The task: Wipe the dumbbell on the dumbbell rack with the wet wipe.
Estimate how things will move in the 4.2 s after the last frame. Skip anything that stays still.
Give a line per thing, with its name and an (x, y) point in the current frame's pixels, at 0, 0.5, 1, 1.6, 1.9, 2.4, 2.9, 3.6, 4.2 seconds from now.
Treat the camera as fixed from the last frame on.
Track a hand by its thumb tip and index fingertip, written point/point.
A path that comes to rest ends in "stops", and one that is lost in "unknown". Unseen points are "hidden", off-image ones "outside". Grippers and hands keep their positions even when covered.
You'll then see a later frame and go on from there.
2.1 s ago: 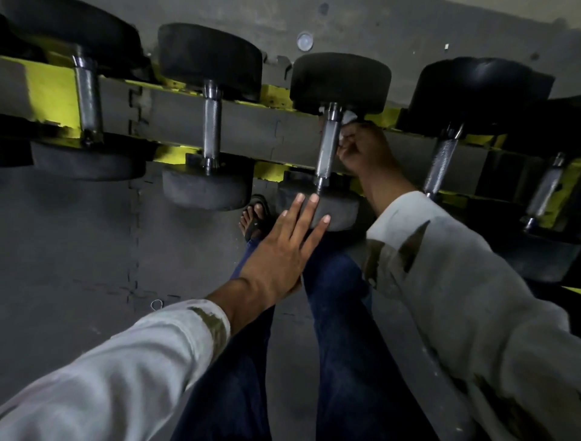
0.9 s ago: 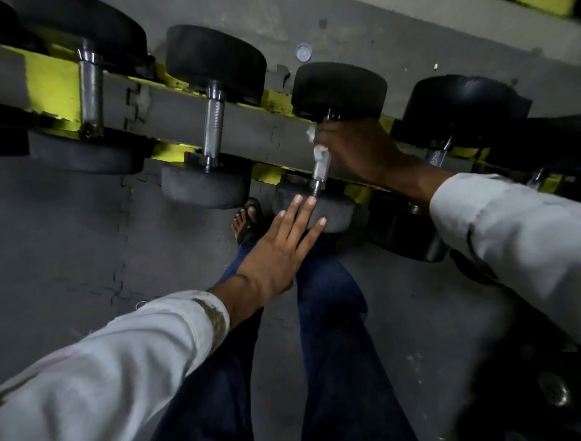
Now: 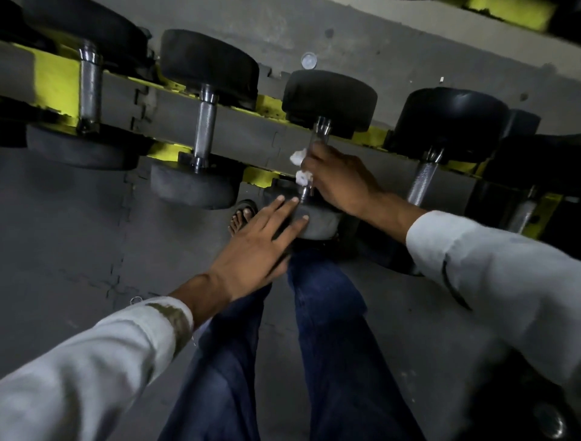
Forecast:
white wet wipe: (300, 167) (333, 141) (324, 149) (296, 163) (295, 191) (318, 191) (331, 140) (299, 162) (301, 170)
left hand: (286, 256)/(301, 212) (295, 227)/(295, 194) (282, 231)/(294, 194) (282, 234)/(292, 196) (278, 247)/(289, 202) (282, 242)/(291, 198) (288, 259)/(295, 198) (286, 263)/(293, 198) (286, 264)/(293, 198)
right hand: (308, 179)/(301, 164) (331, 146)/(324, 140) (327, 156)/(324, 146) (307, 160)/(310, 160) (301, 184)/(299, 188) (321, 195)/(320, 191) (337, 150)/(337, 144) (310, 169)/(305, 153) (317, 166)/(306, 160)

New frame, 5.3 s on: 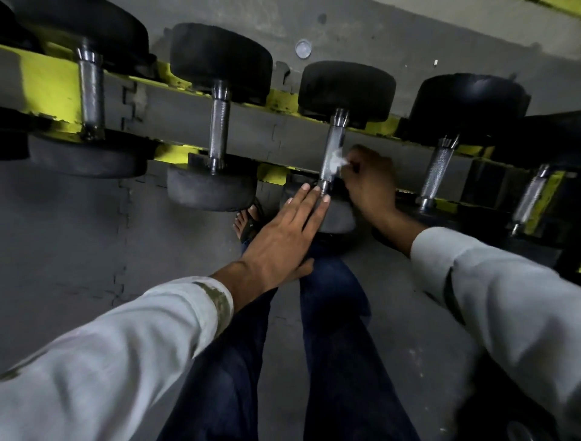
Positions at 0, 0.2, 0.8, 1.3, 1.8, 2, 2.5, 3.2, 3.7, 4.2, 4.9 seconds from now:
white wet wipe: (337, 163) (348, 127) (340, 128) (329, 144) (319, 160) (323, 181) (326, 122) (324, 187) (307, 183) (377, 179) (416, 174)
left hand: (314, 262)/(319, 194) (314, 265)/(319, 193) (314, 269)/(319, 194) (314, 270)/(320, 194) (308, 263)/(319, 195) (301, 262)/(319, 196) (309, 267)/(319, 198) (309, 262)/(317, 197) (322, 272)/(319, 200) (347, 266)/(359, 204) (422, 278)/(445, 218)
right hand: (343, 164)/(343, 168) (348, 129)/(340, 136) (347, 138)/(342, 133) (331, 157)/(328, 152) (329, 162)/(327, 164) (330, 185)/(329, 179) (339, 136)/(335, 131) (335, 188)/(330, 190) (325, 184)/(323, 177) (383, 180)/(380, 176) (432, 207)/(427, 210)

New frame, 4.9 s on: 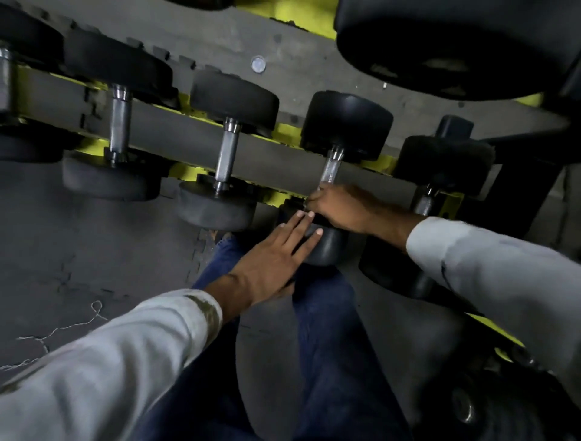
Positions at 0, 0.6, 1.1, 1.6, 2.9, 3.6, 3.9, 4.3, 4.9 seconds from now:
white wet wipe: (302, 181) (338, 181) (347, 162) (328, 164) (330, 205) (333, 202) (341, 168) (338, 172) (315, 192)
left hand: (296, 280)/(315, 224) (306, 281)/(314, 224) (302, 279)/(316, 224) (297, 292)/(316, 226) (300, 274)/(320, 223) (305, 276)/(322, 221) (300, 278)/(323, 221) (293, 277)/(321, 222) (288, 277)/(318, 225)
right hand: (319, 215)/(316, 217) (336, 182)/(333, 184) (340, 161)/(334, 158) (335, 172)/(337, 155) (323, 208)/(325, 207) (331, 207)/(330, 198) (340, 171)/(341, 167) (341, 174)/(341, 174) (322, 192)/(321, 189)

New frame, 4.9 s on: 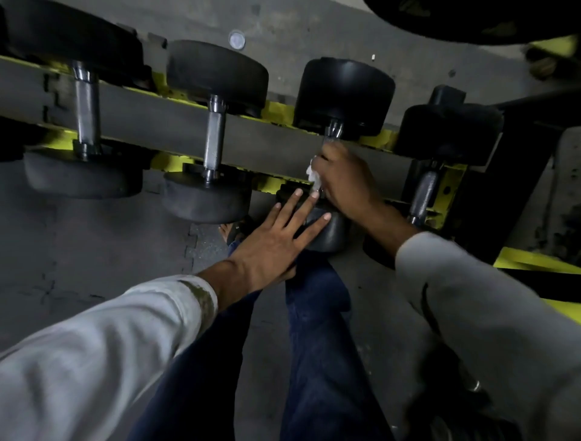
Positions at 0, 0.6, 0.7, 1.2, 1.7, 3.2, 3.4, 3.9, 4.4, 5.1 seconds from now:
white wet wipe: (314, 174) (323, 173) (325, 172) (331, 172) (339, 159) (322, 154) (338, 139) (344, 147) (314, 159) (334, 177)
left hand: (292, 268)/(322, 209) (296, 274)/(311, 216) (298, 272)/(312, 214) (303, 268)/(317, 206) (304, 269)/(318, 206) (302, 269)/(318, 207) (299, 269)/(318, 208) (299, 270)/(317, 208) (299, 272)/(317, 208) (309, 274)/(321, 207)
right hand: (322, 174)/(320, 170) (306, 190)/(309, 189) (315, 190)/(312, 193) (330, 180)/(323, 167) (338, 158)/(339, 154) (332, 157)/(328, 144) (342, 136)/(339, 143) (340, 139)/(339, 137) (323, 167)/(319, 153) (336, 183)/(334, 176)

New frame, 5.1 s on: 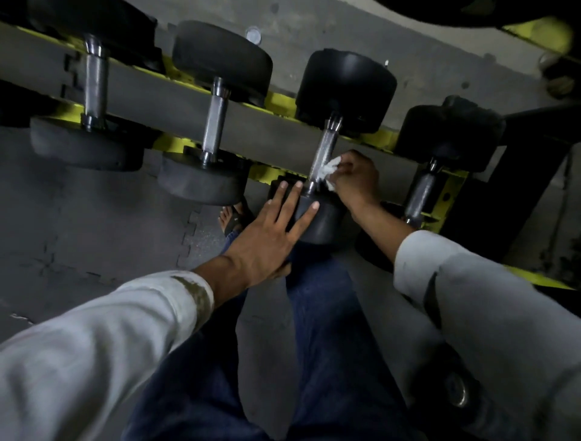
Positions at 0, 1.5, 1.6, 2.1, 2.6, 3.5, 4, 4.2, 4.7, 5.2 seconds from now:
white wet wipe: (330, 171) hidden (302, 185) (307, 185) (313, 185) (331, 177) (338, 136) (335, 138) (311, 150) (315, 178)
left hand: (294, 264)/(310, 197) (292, 267)/(309, 198) (293, 269)/(310, 198) (288, 265)/(308, 200) (284, 265)/(308, 200) (297, 259)/(316, 196) (305, 262)/(315, 194) stops
right hand: (330, 177)/(329, 171) (303, 180)/(302, 179) (311, 185)/(308, 188) (307, 174)/(310, 174) (323, 187)/(318, 186) (331, 179)/(327, 170) (337, 135)/(343, 128) (337, 148)/(340, 131) (322, 160)/(312, 150) (311, 161)/(311, 153)

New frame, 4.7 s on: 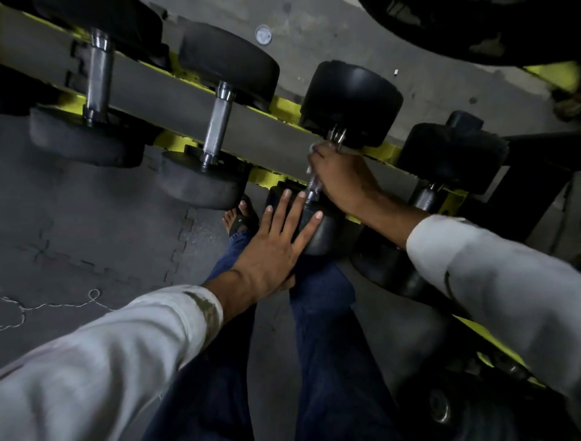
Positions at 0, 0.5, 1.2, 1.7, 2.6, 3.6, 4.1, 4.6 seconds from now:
white wet wipe: (313, 159) (315, 187) (321, 160) (327, 139) (342, 147) (332, 181) (326, 199) (318, 202)
left hand: (299, 273)/(313, 206) (296, 271)/(313, 206) (294, 275)/(313, 206) (290, 264)/(312, 206) (284, 259)/(311, 208) (290, 261)/(313, 208) (297, 269)/(311, 209) (295, 265)/(313, 208)
right hand: (323, 170)/(314, 159) (312, 170)/(313, 162) (330, 169)/(324, 151) (338, 133)/(322, 132) (341, 144)/(330, 141) (309, 192)/(309, 185) (329, 199)/(330, 197) (319, 202)/(321, 201)

